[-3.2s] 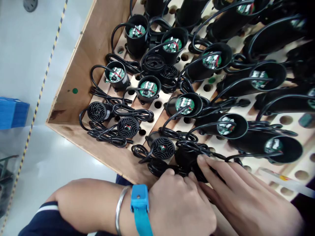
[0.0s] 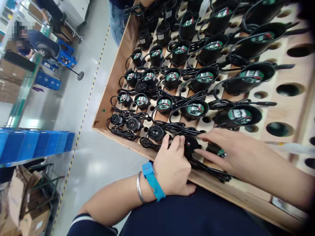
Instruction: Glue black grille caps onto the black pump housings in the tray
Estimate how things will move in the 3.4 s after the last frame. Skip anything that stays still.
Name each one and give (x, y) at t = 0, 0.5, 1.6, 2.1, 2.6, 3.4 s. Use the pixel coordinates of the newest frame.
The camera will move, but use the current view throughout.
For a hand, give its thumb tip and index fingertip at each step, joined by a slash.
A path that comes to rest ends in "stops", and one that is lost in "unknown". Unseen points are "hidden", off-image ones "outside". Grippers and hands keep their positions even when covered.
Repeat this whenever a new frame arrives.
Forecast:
small white glue bottle: (294, 148) (294, 148) (294, 148) (294, 148) (294, 148) outside
left hand: (196, 183)/(183, 151) (181, 171)/(184, 157) (189, 166)/(189, 152) (191, 186)/(183, 149) (191, 190)/(182, 148) (195, 189)/(189, 148)
right hand: (198, 146)/(199, 141) (184, 138)/(199, 141) (183, 135)/(198, 132) unknown

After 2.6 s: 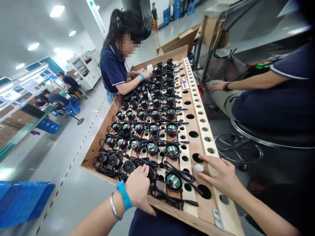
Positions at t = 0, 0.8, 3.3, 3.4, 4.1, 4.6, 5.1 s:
small white glue bottle: (199, 168) (225, 175) (213, 171) (213, 171) (206, 165) (207, 163) (203, 161)
wooden tray of black pump housings: (152, 117) (152, 117) (152, 117) (152, 117) (152, 117) (146, 119) (142, 119)
right hand: (198, 171)/(199, 159) (228, 174)/(224, 181) (211, 162)/(211, 173) (210, 162)/(211, 172) (206, 160)/(209, 169) (208, 159)/(212, 169) (204, 157)/(203, 159)

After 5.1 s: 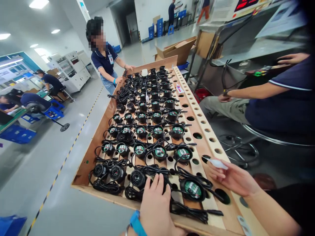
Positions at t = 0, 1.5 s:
small white glue bottle: (217, 164) (206, 153)
wooden tray of black pump housings: (147, 121) (152, 125)
left hand: (188, 231)/(170, 185) (206, 228)/(178, 185)
right hand: (218, 159)/(215, 162) (204, 155)/(202, 150)

